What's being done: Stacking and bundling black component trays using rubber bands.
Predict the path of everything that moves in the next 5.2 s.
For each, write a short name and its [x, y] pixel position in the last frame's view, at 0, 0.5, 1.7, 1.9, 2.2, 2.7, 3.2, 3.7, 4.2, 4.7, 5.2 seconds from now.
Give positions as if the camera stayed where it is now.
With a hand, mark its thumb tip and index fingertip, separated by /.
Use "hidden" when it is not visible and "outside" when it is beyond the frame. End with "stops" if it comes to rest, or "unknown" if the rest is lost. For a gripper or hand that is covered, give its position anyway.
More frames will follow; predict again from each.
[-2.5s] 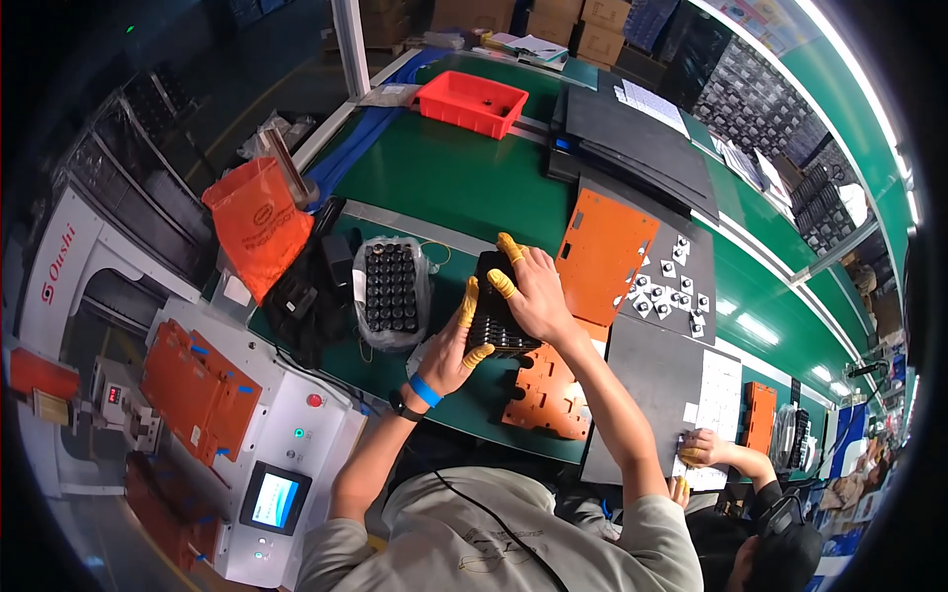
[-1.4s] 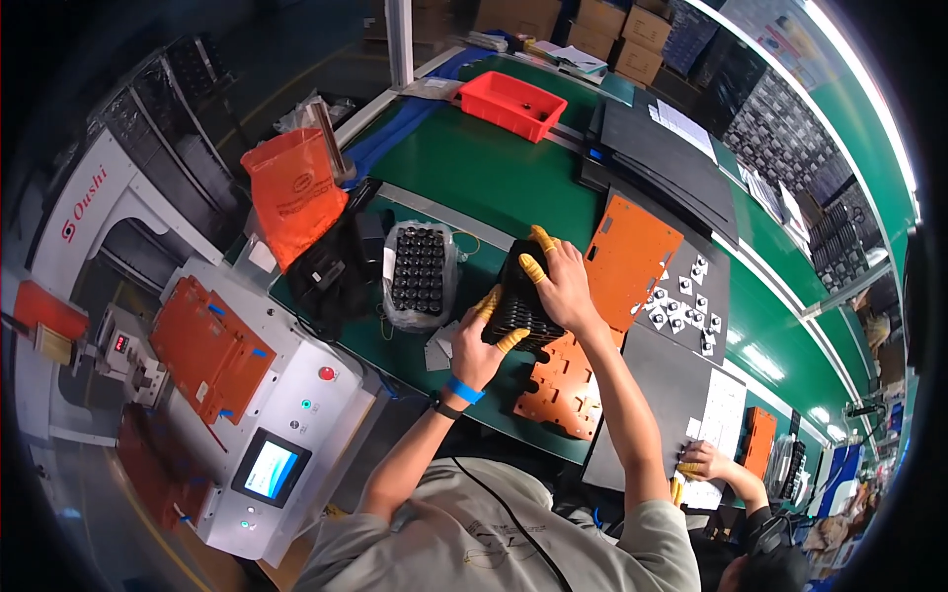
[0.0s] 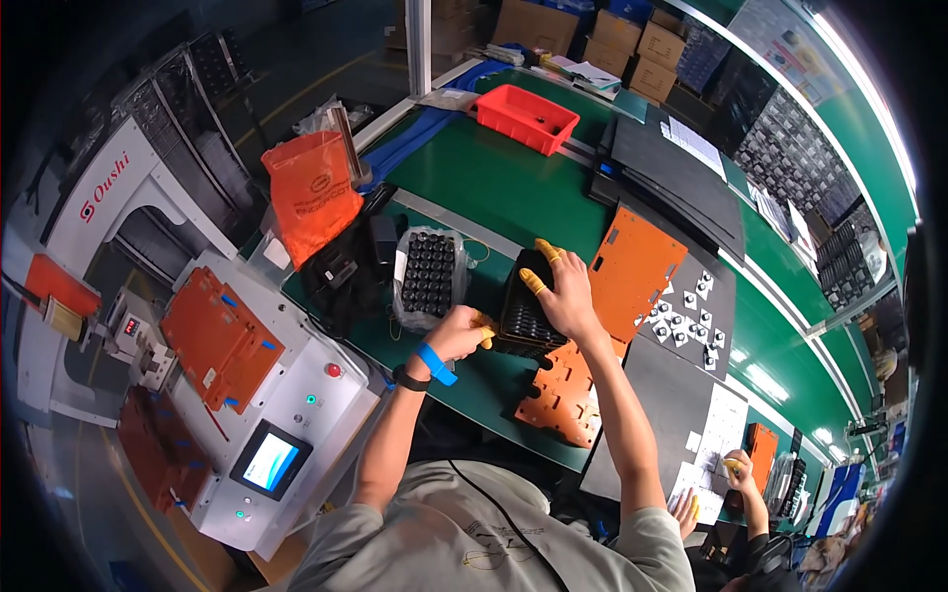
yellow rubber band: [511, 339] [516, 338] [543, 340] [548, 339] [550, 342] [550, 343] [542, 347] [546, 328] [552, 324] [564, 318] [560, 329]
left hand: [484, 330]/[493, 332] [486, 330]/[494, 338] [527, 297]/[535, 253] [530, 294]/[535, 254] [532, 295]/[535, 257] [531, 300]/[534, 260] [527, 300]/[521, 251] [514, 298]/[510, 259] stops
right hand: [530, 273]/[544, 241] [528, 275]/[544, 242] [574, 328]/[562, 309] [594, 326]/[573, 312] [598, 320]/[577, 307] [609, 319]/[585, 303] [575, 325]/[565, 313] [560, 334]/[552, 324] [578, 300]/[566, 296] [577, 291]/[570, 295] [566, 327]/[557, 333]

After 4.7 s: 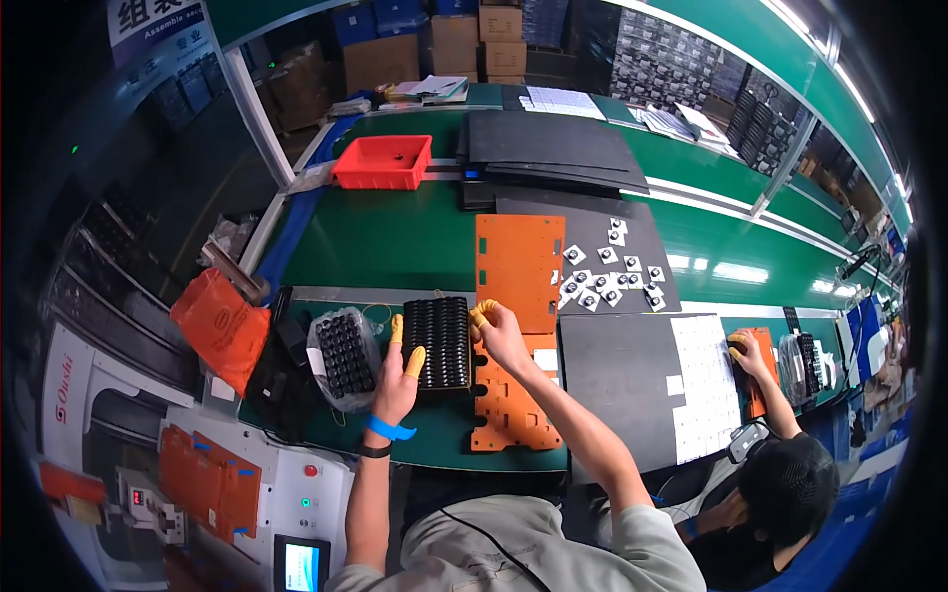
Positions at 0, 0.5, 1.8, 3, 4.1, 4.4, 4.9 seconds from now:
stack of black component trays: [437, 343] [435, 344] [438, 345] [437, 347] [416, 347] stops
yellow rubber band: [472, 342] [470, 356] [474, 379] [450, 389] hidden hidden hidden
left hand: [418, 351]/[397, 317] [418, 350]/[397, 317] [418, 351]/[394, 318] [418, 352]/[402, 323] [412, 322]/[414, 317] [408, 325]/[408, 323] [413, 328]/[416, 326]
right hand: [472, 312]/[468, 318] [473, 352]/[469, 361] [487, 363]/[481, 367] [487, 368]/[485, 355] [409, 367]/[425, 298] [414, 394]/[416, 308] [415, 392]/[413, 307]

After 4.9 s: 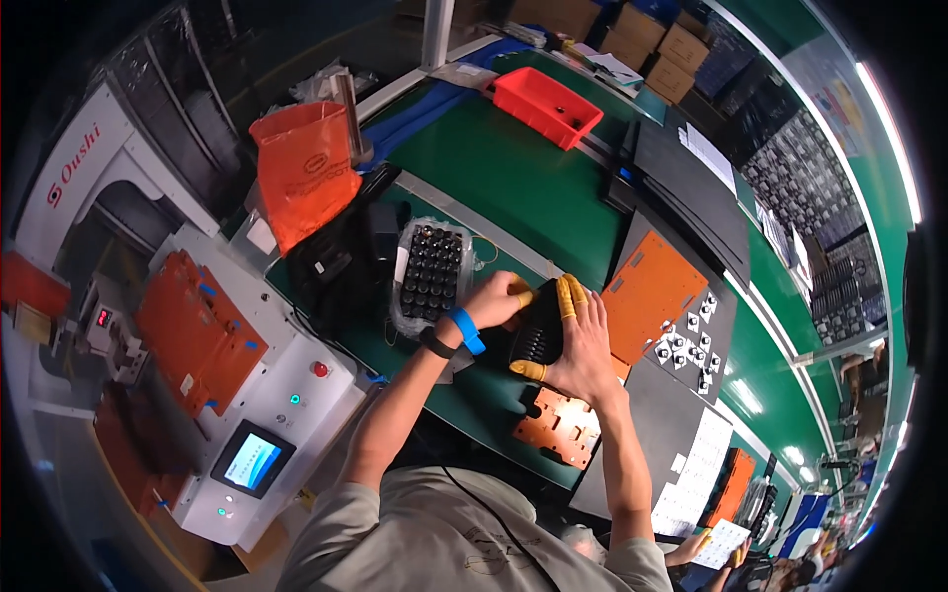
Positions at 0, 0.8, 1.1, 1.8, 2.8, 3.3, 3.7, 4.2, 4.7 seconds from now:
stack of black component trays: [544, 326] [541, 328] [539, 325] [566, 325] [549, 313] [528, 278] [537, 316] [570, 337] [531, 307]
yellow rubber band: hidden hidden hidden [548, 369] [526, 358] [530, 283] [512, 256] [539, 300] hidden
left hand: [529, 293]/[528, 290] [515, 345]/[508, 345] [506, 344]/[503, 334] [554, 301]/[588, 305] [535, 366]/[555, 282] [488, 312]/[486, 278] [456, 313]/[513, 288] [532, 354]/[566, 324] [492, 329]/[573, 316]
right hand: [515, 364]/[563, 282] [523, 364]/[565, 281] [521, 363]/[563, 279] [580, 370]/[617, 301] [532, 371]/[582, 299] [545, 347]/[593, 257] [549, 398]/[619, 308] [571, 377]/[638, 310] [522, 323]/[551, 248]

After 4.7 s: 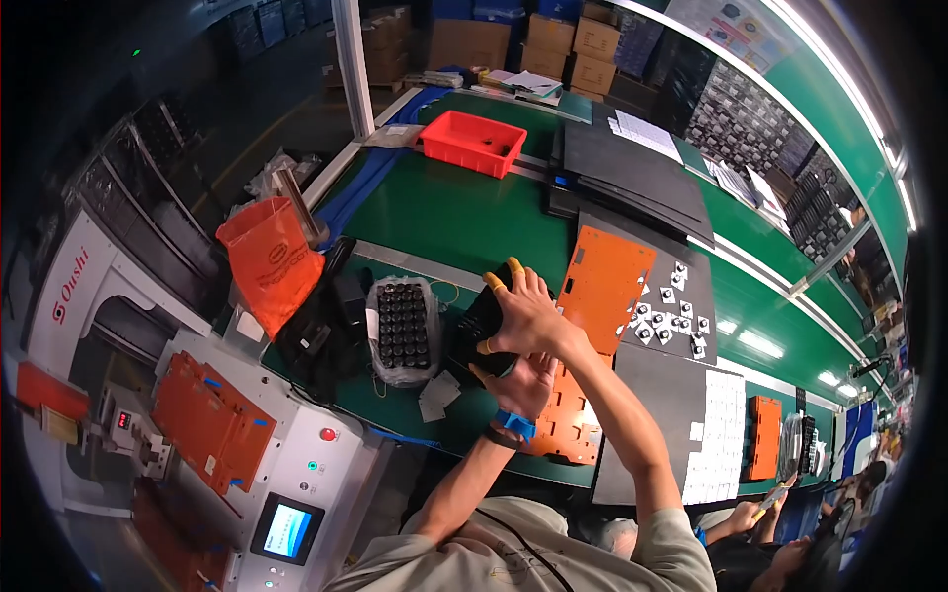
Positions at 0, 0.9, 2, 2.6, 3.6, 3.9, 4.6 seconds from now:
yellow rubber band: [444, 292] [444, 292] [444, 292] [444, 292] [445, 289] [436, 238] [473, 342]
left hand: [466, 359]/[532, 326] [450, 287]/[475, 281] [458, 288]/[471, 268] [495, 377]/[485, 351] [535, 384]/[534, 349] [410, 329]/[379, 302] [400, 361]/[415, 363]
right hand: [485, 345]/[493, 271] [521, 326]/[553, 294] [564, 303]/[553, 278] [448, 253]/[443, 248] [464, 286]/[460, 278] [461, 241]/[455, 236] [529, 288]/[512, 306]

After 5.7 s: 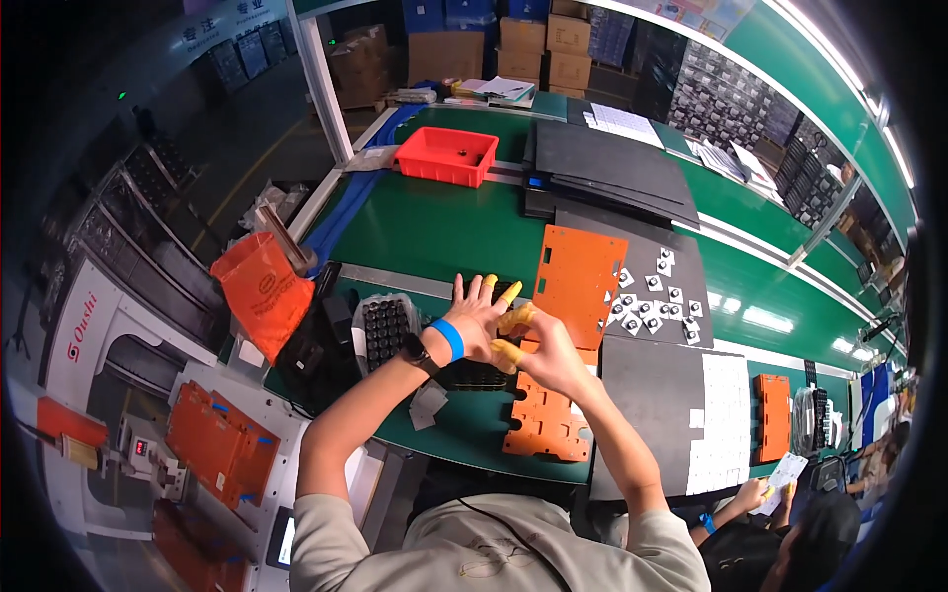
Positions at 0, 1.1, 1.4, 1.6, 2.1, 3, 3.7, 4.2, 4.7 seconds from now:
yellow rubber band: [496, 373] [506, 345] [516, 334] [519, 322] [488, 375] [485, 387] stops
left hand: [497, 360]/[514, 282] [515, 368]/[514, 281] [514, 364]/[511, 279] [514, 366]/[510, 283] [516, 365]/[507, 280] [518, 367]/[504, 288] [513, 366]/[502, 287] [511, 365]/[493, 284] [487, 364]/[479, 315]
right hand: [498, 341]/[505, 326] [531, 339]/[523, 343] [522, 308]/[523, 311] [523, 302]/[526, 305] [465, 271]/[477, 273] [505, 278]/[503, 287] [495, 279]/[483, 286] [500, 269]/[483, 262] [489, 271]/[494, 279]

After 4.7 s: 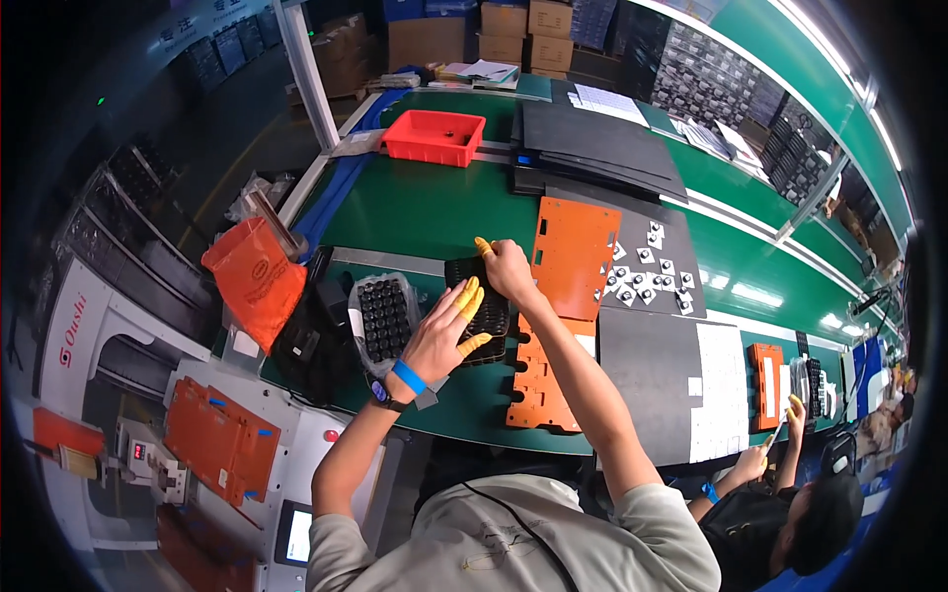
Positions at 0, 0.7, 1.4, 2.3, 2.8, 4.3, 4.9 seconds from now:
yellow rubber band: hidden [368, 384] [368, 384] [368, 384] [368, 384] [371, 389] [431, 361]
left hand: [486, 337]/[476, 287] [480, 336]/[471, 320] [478, 338]/[458, 328] [472, 387]/[469, 366] [433, 311]/[437, 293] [356, 383]/[357, 379] [401, 353]/[410, 343]
right hand: [481, 245]/[486, 254] [466, 263]/[477, 253] [448, 286]/[471, 254] [448, 285]/[474, 253] [512, 281]/[491, 279] [452, 360]/[444, 323] [453, 371]/[449, 364]

